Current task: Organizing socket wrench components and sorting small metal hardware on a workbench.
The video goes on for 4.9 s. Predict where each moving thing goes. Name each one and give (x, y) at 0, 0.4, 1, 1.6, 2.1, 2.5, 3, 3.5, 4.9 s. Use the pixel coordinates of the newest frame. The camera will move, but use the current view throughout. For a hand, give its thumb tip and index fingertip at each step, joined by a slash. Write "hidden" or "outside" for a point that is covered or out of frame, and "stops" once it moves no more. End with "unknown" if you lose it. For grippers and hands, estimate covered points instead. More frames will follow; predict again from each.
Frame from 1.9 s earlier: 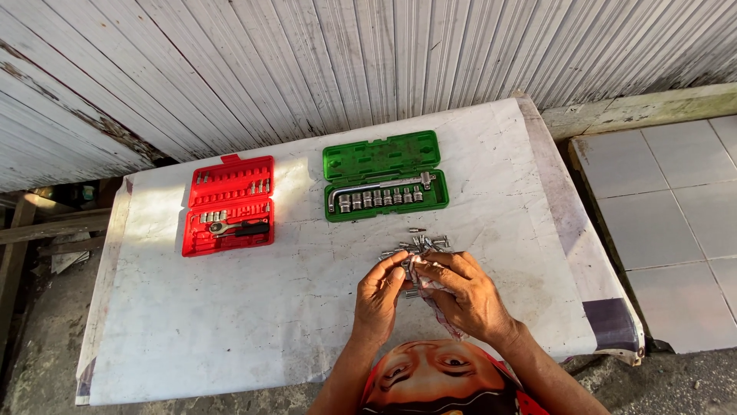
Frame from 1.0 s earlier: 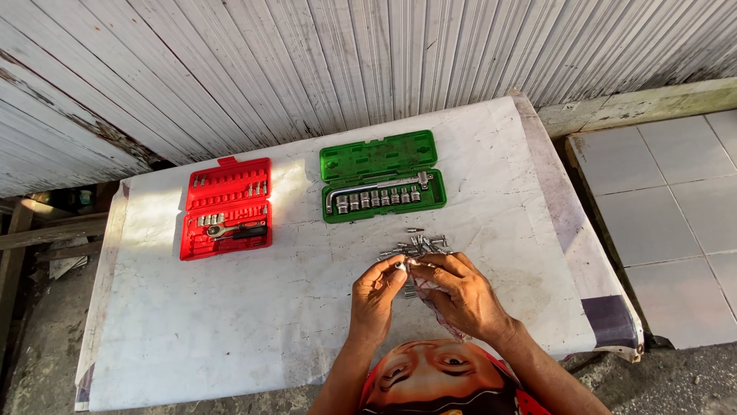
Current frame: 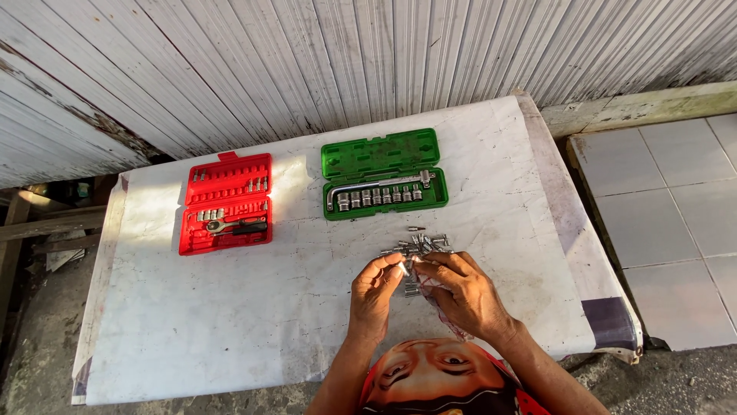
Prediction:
red and white checkered cloth: (438, 300) (439, 300) (436, 295) (436, 296) (436, 296) (436, 298) (432, 306) (427, 316) (464, 264)
short chrome socket: (404, 266) (402, 260) (408, 261) (407, 262) (409, 265) (406, 260) (400, 269) (392, 285) (377, 288)
left hand: (398, 271)/(399, 257) (394, 267)/(396, 252) (404, 273)/(408, 262) (406, 274)/(408, 257) (406, 276)/(408, 262) (403, 269)/(409, 254) (395, 277)/(400, 260) (389, 292)/(389, 273) (374, 298)/(371, 290)
right hand: (430, 289)/(416, 264) (429, 287)/(420, 259) (429, 289)/(418, 262) (428, 288)/(417, 261) (429, 287)/(417, 264) (426, 291)/(416, 266) (423, 297)/(410, 274) (419, 310)/(403, 290) (389, 294)/(382, 278)

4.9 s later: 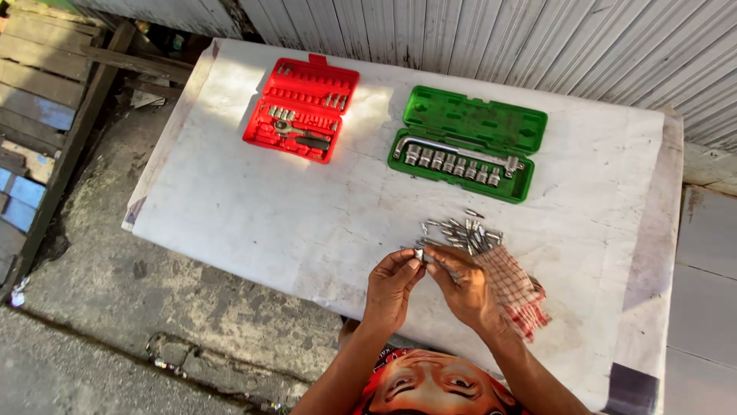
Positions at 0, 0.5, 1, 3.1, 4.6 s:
short chrome socket: (419, 254) (343, 179) (312, 125) (314, 136) (314, 136)
left hand: (411, 261)/(411, 253) (325, 177)/(328, 166) (292, 123)/(293, 111) (288, 149)/(289, 137) (453, 290)/(454, 274)
right hand: (429, 265)/(428, 247) (337, 189)/(337, 169) (300, 132)/(302, 109) (307, 147)/(314, 139) (468, 286)/(467, 270)

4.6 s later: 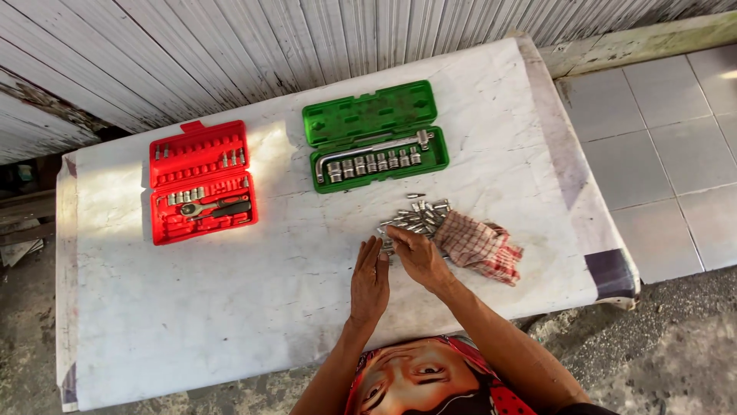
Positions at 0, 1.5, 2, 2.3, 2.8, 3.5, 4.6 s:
red and white checkered cloth: (478, 247) (487, 241) (494, 237) (494, 236) (491, 244) (500, 247) (487, 253)
left hand: (383, 255)/(380, 241) (416, 241)/(414, 233) (437, 226)/(433, 218) (432, 228)/(430, 220) (452, 217)/(447, 201) (466, 206)/(465, 196) (452, 231)/(451, 210)
right hand: (397, 244)/(390, 231) (480, 220)/(487, 201) (500, 215)/(498, 194) (502, 215)/(499, 199) (496, 222)/(496, 200) (506, 220)/(504, 198) (490, 246)/(481, 216)

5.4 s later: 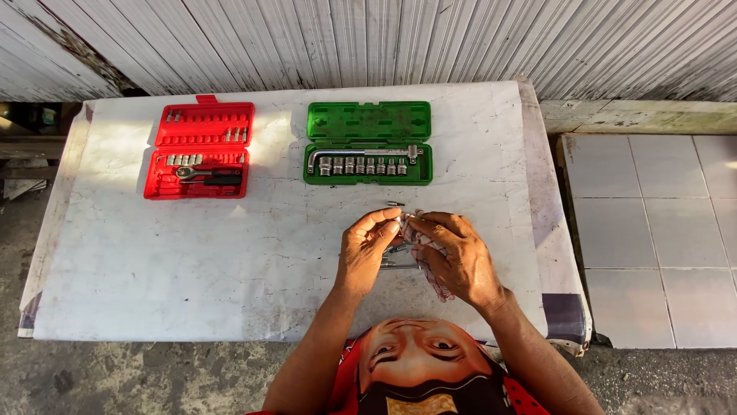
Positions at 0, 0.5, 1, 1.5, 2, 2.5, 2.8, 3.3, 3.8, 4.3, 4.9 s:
red and white checkered cloth: (428, 258) (419, 256) (421, 260) (429, 271) (440, 272) (434, 271) stops
small chrome socket: (401, 220) (397, 221) (392, 229) (406, 228) (403, 233) (409, 235) (407, 233) (407, 234) (404, 236) (402, 230) (406, 234)
left hand: (395, 226)/(399, 211) (389, 228)/(393, 215) (388, 235)/(390, 221) (401, 239)/(399, 223) (396, 236)/(395, 222) (403, 244)/(402, 232) (402, 242)/(405, 235) (404, 243)/(407, 230) (399, 240)/(398, 228) (399, 237)/(403, 221) (401, 240)/(402, 223)

